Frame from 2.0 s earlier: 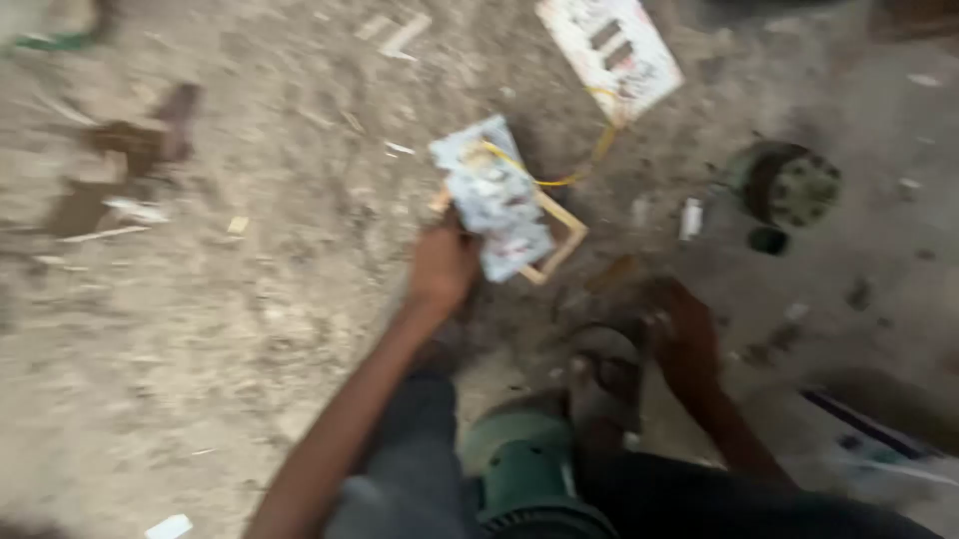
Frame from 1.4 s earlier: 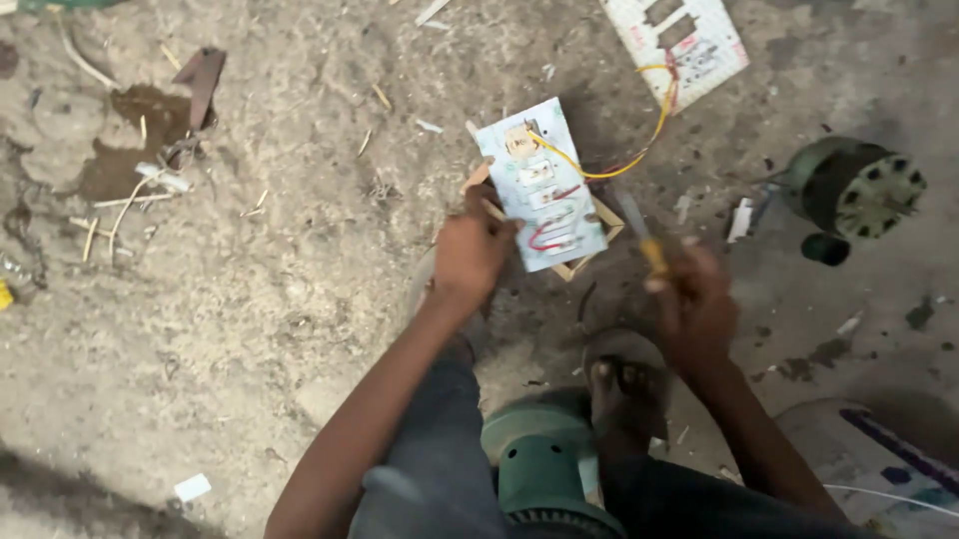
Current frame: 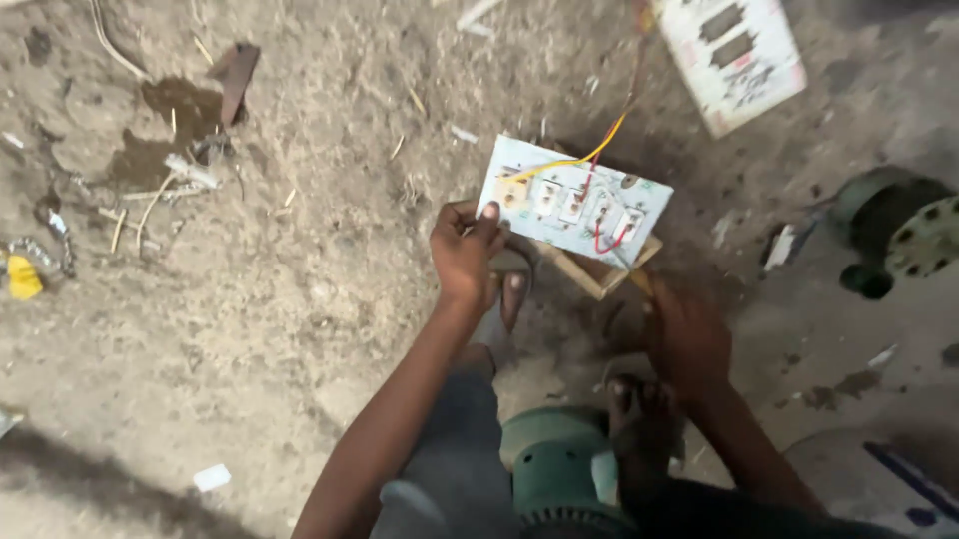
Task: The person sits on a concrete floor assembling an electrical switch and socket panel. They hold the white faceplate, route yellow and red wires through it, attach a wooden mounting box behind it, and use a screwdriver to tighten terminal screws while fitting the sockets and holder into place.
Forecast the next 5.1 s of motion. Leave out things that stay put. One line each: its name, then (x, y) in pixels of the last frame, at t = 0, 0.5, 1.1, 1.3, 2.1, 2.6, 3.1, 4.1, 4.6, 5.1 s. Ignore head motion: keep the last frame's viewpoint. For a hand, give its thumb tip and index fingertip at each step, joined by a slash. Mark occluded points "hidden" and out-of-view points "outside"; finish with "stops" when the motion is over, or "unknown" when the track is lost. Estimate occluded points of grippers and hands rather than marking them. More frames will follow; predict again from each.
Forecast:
white switch and socket panel with wires: (574, 201) (587, 194) (594, 204) (589, 202) (376, 212) (340, 246) (388, 254) (507, 259) (516, 246) (503, 246)
yellow-handled screwdriver: (635, 274) (629, 243) (733, 286) (730, 277) (713, 279) stops
small brass terminal pin: hidden hidden hidden hidden hidden hidden hidden (594, 246) (545, 269) (498, 292)
left hand: (493, 208)/(487, 207) (522, 232)/(502, 238) (501, 220)/(476, 175) (516, 191)/(514, 166) (283, 237)/(312, 220) (263, 255)/(297, 229) (289, 248)/(314, 255) (417, 254)/(441, 251) (448, 253)/(458, 237) (461, 260)/(473, 237)
right hand: (645, 314)/(651, 286) (644, 265)/(667, 228) (717, 298)/(731, 279) (722, 295)/(748, 276) (548, 210)/(542, 190) (711, 207)/(712, 198) (573, 208)/(561, 187) (598, 247)/(606, 237) (541, 303)/(537, 291) (518, 297)/(513, 286)

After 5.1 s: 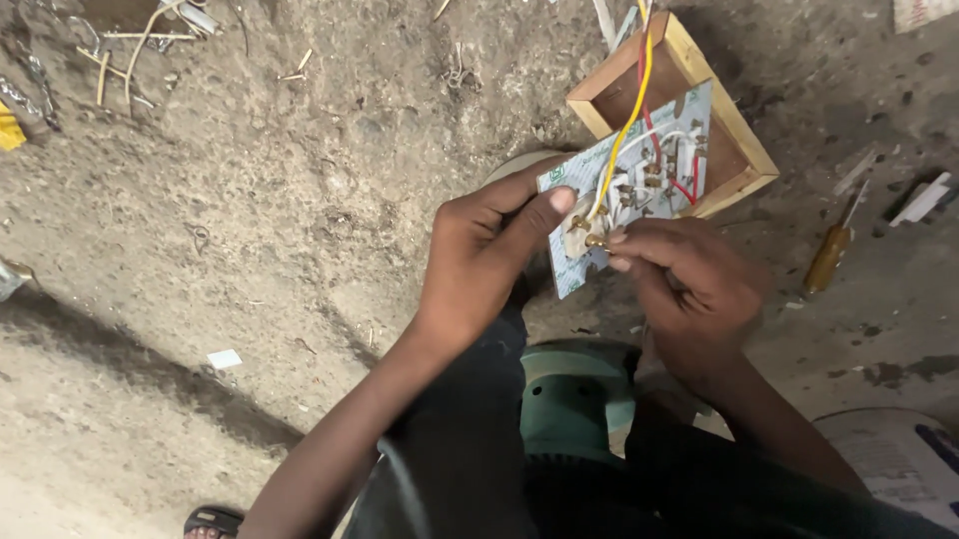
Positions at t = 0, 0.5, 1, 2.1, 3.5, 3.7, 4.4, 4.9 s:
white switch and socket panel with wires: (629, 187) (610, 185) (611, 186) (618, 187) (624, 186) (629, 188) (623, 169) (641, 173)
left hand: (565, 198)/(584, 164) (561, 205)/(566, 168) (563, 201)/(572, 163) (564, 205)/(572, 163) (566, 204)/(582, 172) (567, 201)/(581, 170) (545, 191)/(556, 159) (529, 201)/(545, 172)
right hand: (620, 251)/(622, 239) (614, 243)/(605, 233) (599, 242)/(613, 231) (615, 243)/(630, 236) (597, 268)/(631, 223) (606, 280)/(638, 241) (601, 250)/(588, 231) (588, 257)/(594, 233)

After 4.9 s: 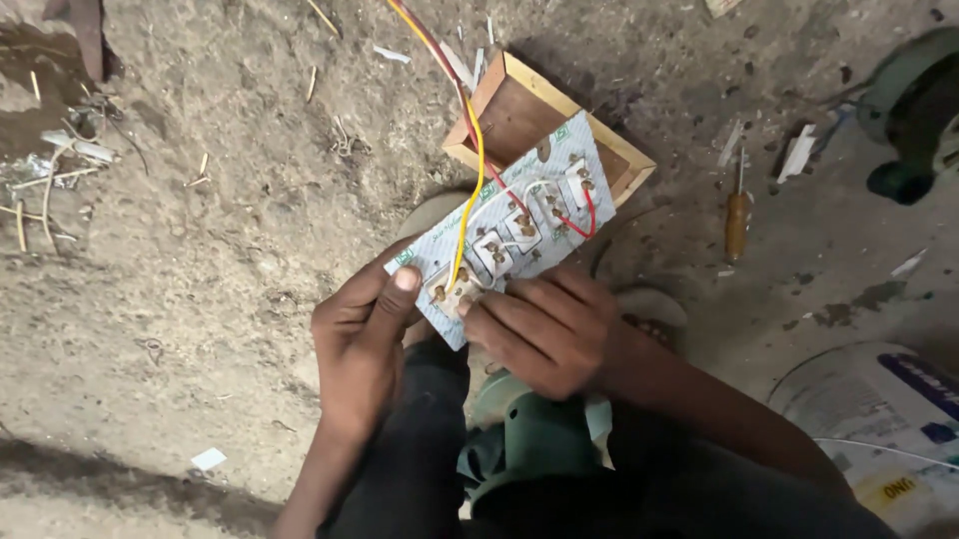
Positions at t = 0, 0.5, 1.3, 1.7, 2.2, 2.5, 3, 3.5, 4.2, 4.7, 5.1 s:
white switch and socket panel with wires: (505, 229) (496, 226) (465, 223) (467, 249) (527, 224) (505, 232) (497, 236) (498, 230) (505, 253) (425, 323) (445, 326)
left hand: (408, 277)/(425, 241) (412, 278)/(427, 244) (429, 281)/(419, 232) (415, 295)/(407, 251) (399, 279)/(381, 211) (395, 276)/(378, 214) (392, 279)/(370, 219) (410, 287)/(364, 207) (399, 287)/(376, 226) (446, 305)/(273, 250) (455, 298)/(302, 252)
right hand: (470, 321)/(466, 300) (480, 307)/(475, 298) (432, 362)/(445, 280) (559, 260)/(562, 195) (635, 241)/(640, 133) (598, 241)/(579, 202) (584, 242)/(569, 194) (584, 235)/(571, 183) (604, 260)/(610, 226) (546, 399)/(550, 399) (556, 393)/(575, 349)

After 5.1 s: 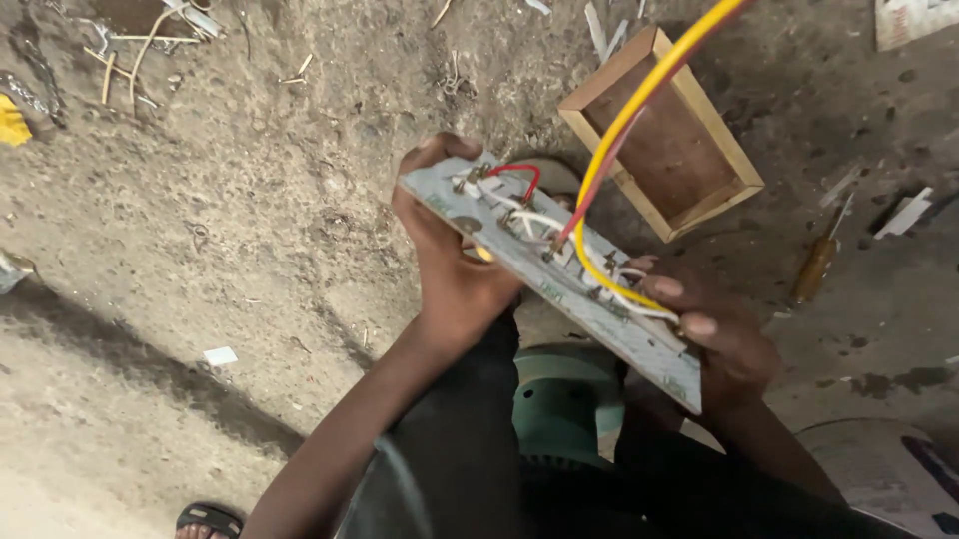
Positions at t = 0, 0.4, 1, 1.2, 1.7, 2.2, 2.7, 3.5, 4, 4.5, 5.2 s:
white switch and socket panel with wires: (554, 269) (568, 227) (555, 190) (562, 199) (559, 199) (631, 296) (642, 303) (462, 237) (510, 234) (670, 226) (687, 189)
left hand: (561, 248)/(439, 162) (560, 245)/(468, 111) (519, 242)/(537, 188) (494, 199)/(548, 186) (523, 208)/(517, 138) (634, 257)/(658, 191) (606, 204)/(586, 95) (470, 148)/(532, 133) (481, 146)/(525, 160) (638, 184)/(645, 156) (619, 142)/(637, 108)
right hand: (646, 360)/(692, 318) (641, 296)/(674, 290) (604, 308)/(608, 304) (631, 288)/(637, 290) (608, 307)/(608, 300) (626, 267)/(621, 249) (865, 252)/(794, 232) (613, 134)/(600, 100) (696, 154)/(691, 148) unknown

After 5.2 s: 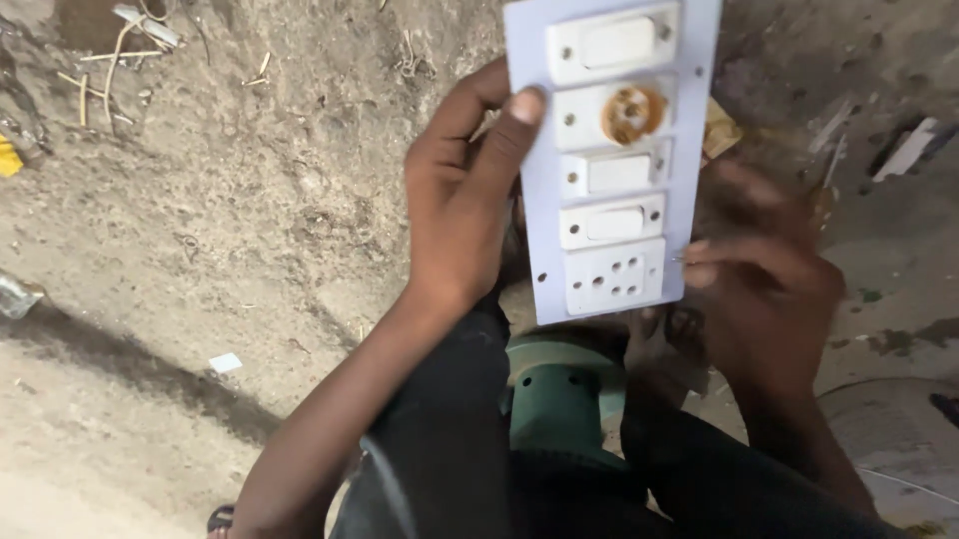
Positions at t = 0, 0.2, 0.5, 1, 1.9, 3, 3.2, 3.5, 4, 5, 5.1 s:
white switch and socket panel with wires: (611, 157) (611, 120) (610, 101) (652, 114) (659, 91) (546, 73) (504, 86) (486, 71) (550, 113) (584, 242) (589, 245)
left hand: (532, 117)/(555, 81) (541, 125)/(530, 40) (610, 232)/(615, 184) (621, 241)/(617, 188) (621, 198)/(543, 69) (449, 80)/(482, 60) (393, 123)/(436, 108) (377, 126)/(427, 101) (447, 137)/(481, 130) (581, 177)/(583, 191) (587, 177)/(580, 203)
right hand: (675, 262)/(691, 253) (686, 255)/(684, 244) (701, 223)/(708, 217) (678, 210)/(702, 209) (675, 215)/(670, 178) (765, 191)/(758, 152) (727, 162)/(722, 146) (689, 110)/(671, 88) (673, 99)/(674, 86) (606, 199)/(616, 200) (607, 196)/(616, 200)

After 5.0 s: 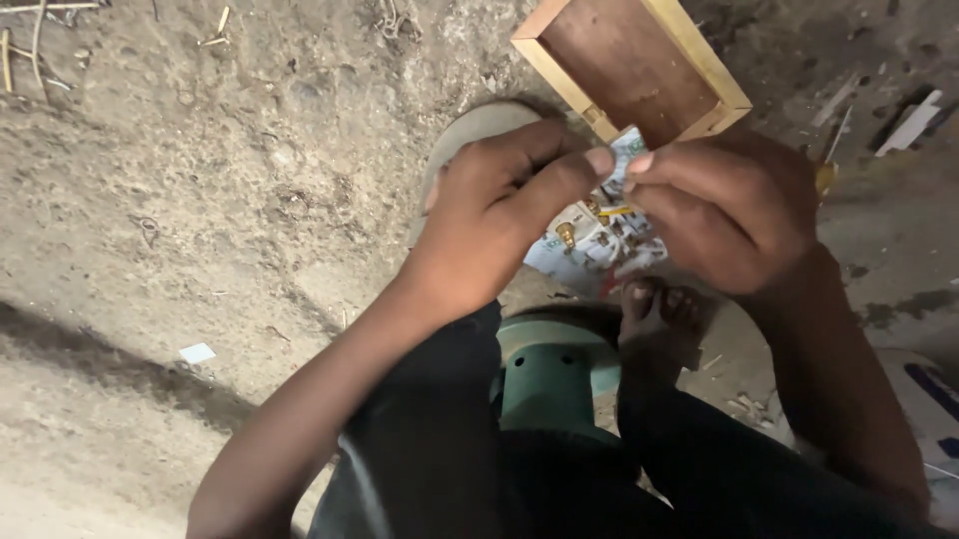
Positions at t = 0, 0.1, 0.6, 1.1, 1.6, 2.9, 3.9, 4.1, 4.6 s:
white switch and socket panel with wires: (599, 232) (605, 236) (612, 248) (603, 255) (618, 249) (599, 251) (601, 242) (602, 235) (598, 216)
left hand: (600, 160)/(598, 175) (606, 159)/(593, 187) (594, 151)/(594, 167) (587, 163)/(581, 192) (593, 150)/(572, 190) (576, 156)/(560, 187) (577, 154)/(553, 190) (582, 155)/(564, 186) (586, 160)/(576, 175)
right hand: (625, 184)/(639, 186) (627, 180)/(639, 186) (622, 189)/(633, 186) (613, 199)/(620, 189) (650, 177)/(639, 182) (627, 188)/(612, 181) (611, 193)/(619, 181) (622, 182)/(628, 169) (630, 189)/(635, 173)

